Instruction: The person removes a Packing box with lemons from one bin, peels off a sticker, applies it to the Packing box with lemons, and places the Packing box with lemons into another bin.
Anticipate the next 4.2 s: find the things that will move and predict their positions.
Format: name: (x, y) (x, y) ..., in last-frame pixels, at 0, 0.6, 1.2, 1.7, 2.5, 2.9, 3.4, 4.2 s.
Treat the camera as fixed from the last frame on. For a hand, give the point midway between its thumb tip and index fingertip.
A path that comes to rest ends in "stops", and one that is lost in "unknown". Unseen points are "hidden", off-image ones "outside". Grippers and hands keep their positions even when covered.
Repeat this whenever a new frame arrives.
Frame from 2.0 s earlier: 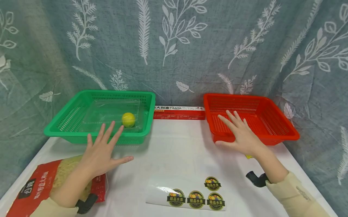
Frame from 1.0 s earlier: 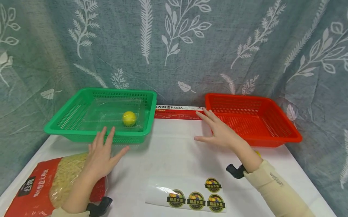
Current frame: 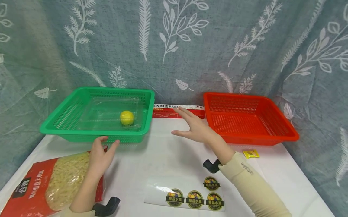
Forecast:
left hand: (107, 137) (107, 131) stops
right hand: (167, 120) (154, 120) (141, 119) (128, 118) (117, 113) (117, 113) (120, 111) (120, 114)

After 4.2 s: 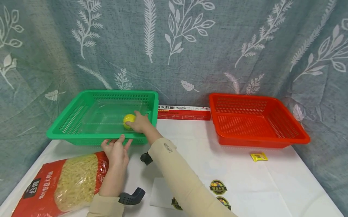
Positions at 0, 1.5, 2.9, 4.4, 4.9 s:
clear plastic box with a lemon: (113, 116) (110, 116) (118, 107) (158, 121) (173, 131)
right hand: (126, 116) (127, 110) (142, 102) (184, 118) (199, 130)

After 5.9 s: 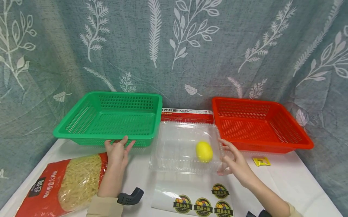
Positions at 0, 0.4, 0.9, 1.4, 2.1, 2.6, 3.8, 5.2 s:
clear plastic box with a lemon: (188, 146) (187, 148) (187, 154) (186, 152) (185, 148) stops
left hand: (117, 134) (115, 134) (114, 135) (114, 136) (114, 136) (114, 136) (122, 139) (174, 179)
right hand: (212, 147) (211, 149) (210, 153) (208, 150) (206, 146) (206, 144) (208, 146) (216, 168)

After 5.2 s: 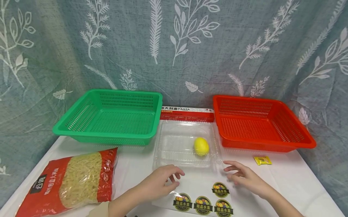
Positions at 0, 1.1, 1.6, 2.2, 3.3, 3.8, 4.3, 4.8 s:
round black and gold sticker: (220, 190) (220, 190) (220, 190) (220, 188) (221, 186) (221, 183) (218, 179) (213, 177)
left hand: (174, 177) (192, 182) (192, 183) (194, 185) (192, 187) (191, 188) (193, 183) (193, 174)
right hand: (217, 166) (216, 178) (215, 178) (213, 182) (215, 179) (216, 176) (214, 175) (211, 172)

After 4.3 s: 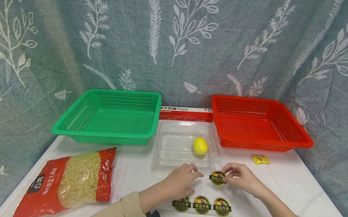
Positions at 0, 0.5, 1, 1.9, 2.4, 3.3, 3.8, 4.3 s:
round black and gold sticker: (217, 178) (212, 176) (207, 174) (199, 161) (195, 150) (187, 136) stops
left hand: (192, 182) (192, 174) (193, 172) (186, 159) (183, 148) (176, 134) stops
right hand: (213, 174) (210, 171) (204, 170) (197, 160) (193, 149) (185, 136) (183, 136) (181, 138)

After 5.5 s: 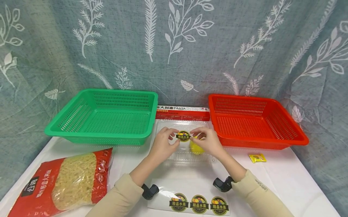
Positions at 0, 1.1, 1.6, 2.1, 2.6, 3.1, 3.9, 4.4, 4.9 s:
left hand: (172, 136) (161, 138) (157, 137) (154, 137) (153, 137) (153, 137) (153, 135) stops
right hand: (184, 135) (202, 130) (212, 133) (225, 135) (234, 137) (241, 139) (249, 136) stops

